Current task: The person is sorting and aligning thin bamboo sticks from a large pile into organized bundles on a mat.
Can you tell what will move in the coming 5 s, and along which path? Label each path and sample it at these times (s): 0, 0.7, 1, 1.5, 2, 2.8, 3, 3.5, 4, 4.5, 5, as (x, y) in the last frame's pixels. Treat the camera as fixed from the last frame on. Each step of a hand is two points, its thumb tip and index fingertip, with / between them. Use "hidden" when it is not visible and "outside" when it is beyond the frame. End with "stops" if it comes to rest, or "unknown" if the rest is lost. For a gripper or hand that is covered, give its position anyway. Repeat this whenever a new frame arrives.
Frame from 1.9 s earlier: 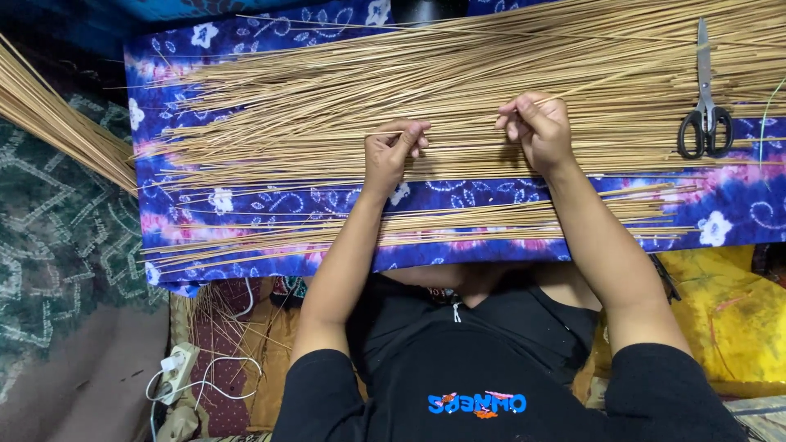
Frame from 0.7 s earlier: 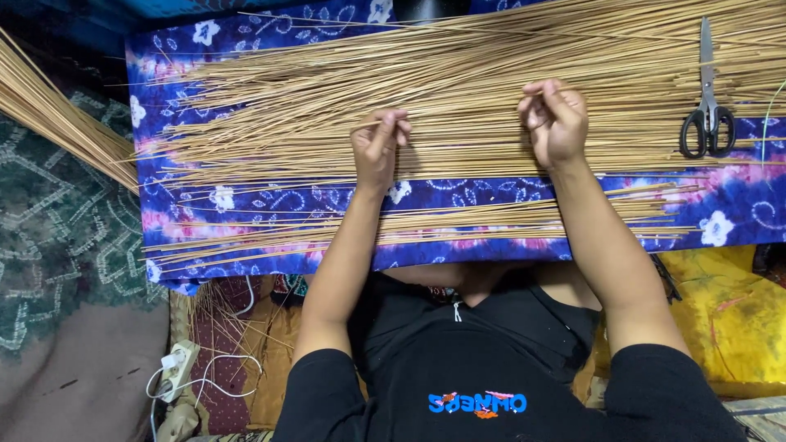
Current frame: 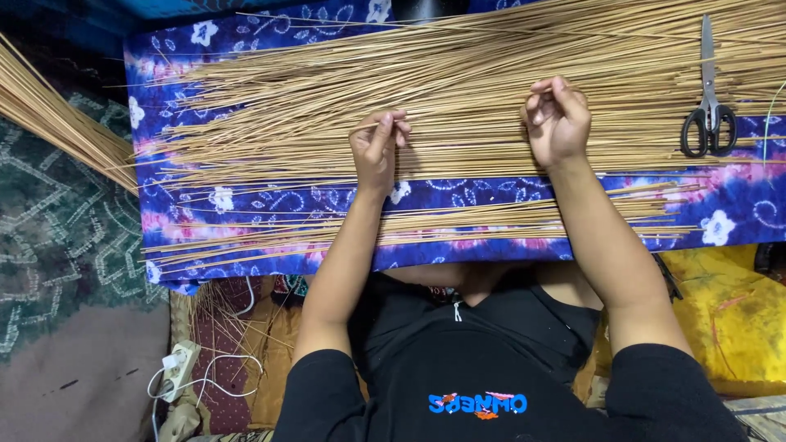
thin bamboo stick: (422, 113) (428, 121) (428, 123) (428, 126) (424, 128) (418, 129) (415, 123) (413, 128) (399, 120) (385, 127) (383, 133)
left hand: (390, 118)/(400, 115) (415, 123)/(425, 119) (418, 123)/(427, 122) (407, 125)/(421, 123) (409, 124)/(426, 124) (410, 126)/(424, 127) (397, 117)/(412, 120) (411, 123)/(425, 124) (389, 114)/(400, 116) (402, 117)/(414, 114) (418, 121)/(431, 119)
right hand: (558, 81)/(541, 87) (510, 111)/(497, 106) (510, 106)/(497, 107) (529, 102)/(514, 103) (527, 104)/(506, 111) (520, 104)/(501, 110) (525, 103)/(503, 105) (519, 104)/(501, 108) (541, 87)/(519, 92) (522, 94)/(502, 95) (515, 101)/(488, 109)

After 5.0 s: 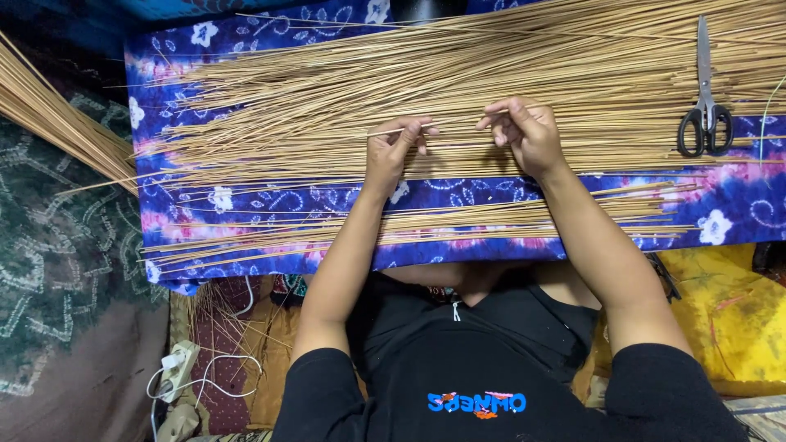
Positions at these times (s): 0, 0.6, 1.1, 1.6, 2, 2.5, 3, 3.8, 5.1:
thin bamboo stick: (383, 133) (379, 126) (362, 140) (365, 133) (373, 119) (386, 127) (397, 126) (402, 116) (406, 122)
left hand: (418, 121)/(431, 119) (396, 114)/(411, 114) (420, 124)/(429, 123) (406, 120)/(419, 121) (380, 111)/(395, 107) (405, 118)/(418, 116) (408, 119)/(418, 122) (386, 116)/(401, 113) (400, 117)/(416, 118)
right hand: (515, 100)/(488, 108) (545, 85)/(518, 88) (516, 98)/(496, 105) (518, 98)/(498, 105) (561, 79)/(547, 85) (537, 87)/(517, 97) (531, 91)/(511, 102) (547, 87)/(530, 83) (531, 90)/(513, 103)

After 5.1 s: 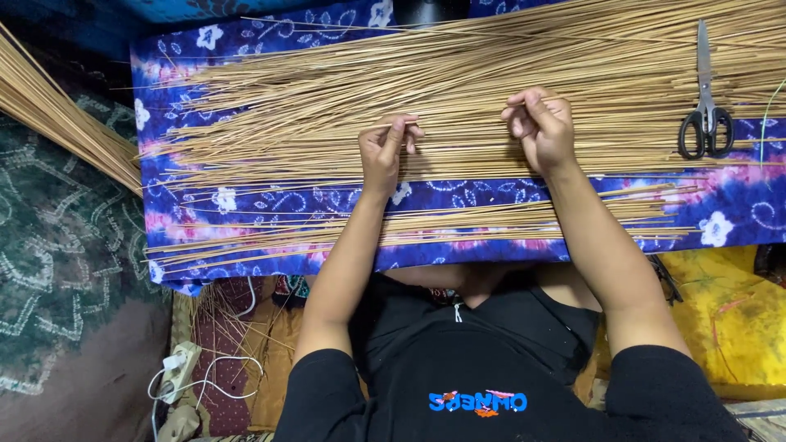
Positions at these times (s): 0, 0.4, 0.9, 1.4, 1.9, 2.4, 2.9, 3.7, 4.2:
thin bamboo stick: (408, 122) (409, 122) (409, 119) (389, 116) (367, 195) (401, 212) (417, 210) hidden hidden
left hand: (402, 117)/(417, 117) (408, 121)/(421, 116) (383, 117)/(393, 122) (384, 113)/(394, 108) (361, 195)/(371, 192) (407, 218)/(412, 213) (413, 218)/(414, 216) (441, 140)/(442, 136) (450, 133)/(450, 131)
right hand: (532, 90)/(515, 103) (527, 93)/(507, 99) (549, 87)/(539, 95) (522, 116)/(517, 122) (552, 186)/(540, 179) (536, 205)/(535, 199) (537, 210)/(537, 206) (480, 133)/(483, 128) (480, 131)/(481, 124)

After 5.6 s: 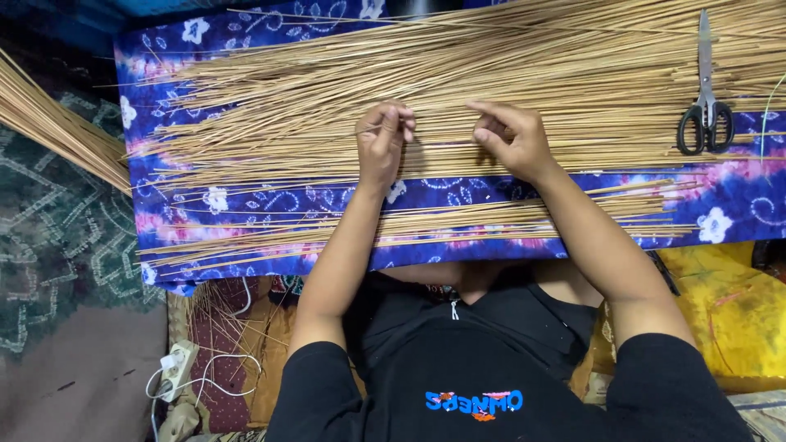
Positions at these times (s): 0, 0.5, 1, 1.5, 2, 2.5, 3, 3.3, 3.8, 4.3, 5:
thin bamboo stick: (418, 113) (426, 121) (424, 115) (423, 121) (421, 116) (422, 119) (417, 113) (414, 127) (404, 126) (397, 119) (388, 130)
left hand: (391, 107)/(407, 113) (424, 116)/(435, 114) (409, 113)/(418, 112) (417, 118)/(426, 113) (418, 118)/(424, 111) (419, 120)/(425, 113) (410, 117)/(416, 108) (426, 119)/(437, 121) (419, 119)/(430, 121) (400, 109)/(414, 109) (417, 122)/(427, 121)
right hand: (472, 137)/(464, 110) (502, 106)/(482, 106) (524, 93)/(512, 101) (516, 96)/(502, 101) (523, 93)/(509, 95) (515, 97)/(502, 99) (522, 97)/(511, 91) (507, 107)/(492, 113) (505, 105)/(492, 110) (532, 91)/(512, 93) (521, 103)/(504, 107)

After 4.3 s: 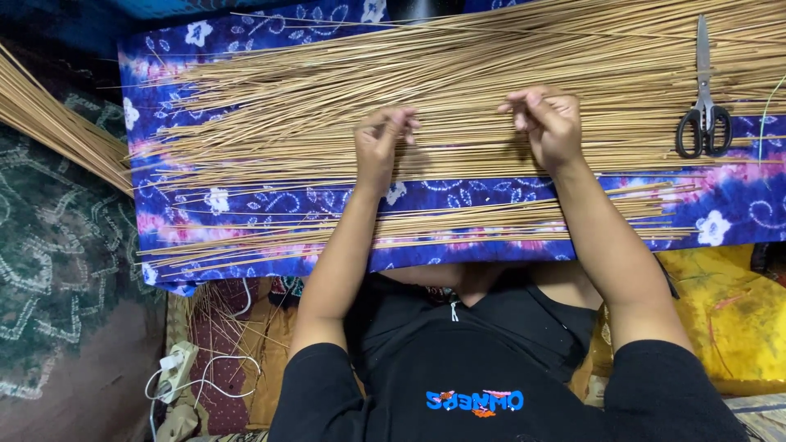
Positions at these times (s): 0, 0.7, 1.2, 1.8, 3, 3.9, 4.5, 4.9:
left hand: (400, 110)/(415, 109) (418, 123)/(428, 121) (415, 123)/(422, 124) (410, 116)/(421, 116) (414, 123)/(427, 122) (376, 108)/(388, 103) (395, 115)/(411, 115) (405, 120)/(420, 122)
right hand: (533, 92)/(513, 94) (522, 104)/(504, 107) (525, 100)/(506, 105) (532, 95)/(512, 95) (520, 102)/(502, 109) (592, 68)/(564, 72) (544, 88)/(515, 94) (538, 90)/(515, 102)

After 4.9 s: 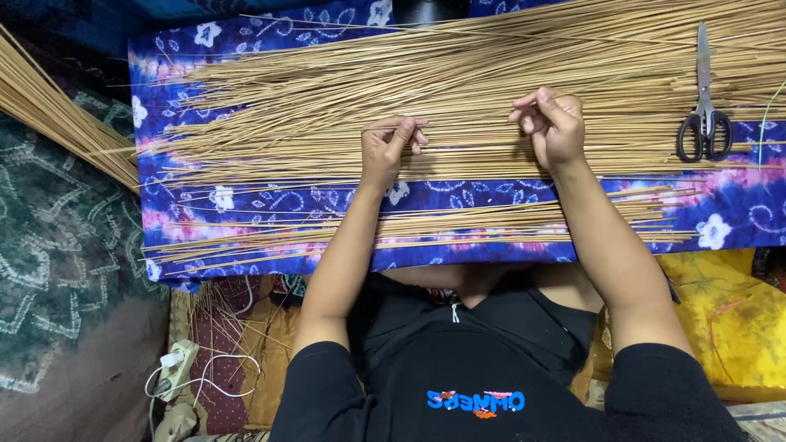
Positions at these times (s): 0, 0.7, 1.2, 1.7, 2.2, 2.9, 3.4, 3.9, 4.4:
right hand: (544, 90)/(521, 102) (550, 91)/(529, 97) (559, 85)/(538, 94) (551, 87)/(532, 98) (544, 89)/(526, 99) (540, 89)/(521, 99) (553, 87)/(532, 92) (544, 95)/(526, 96) (565, 82)/(544, 89)

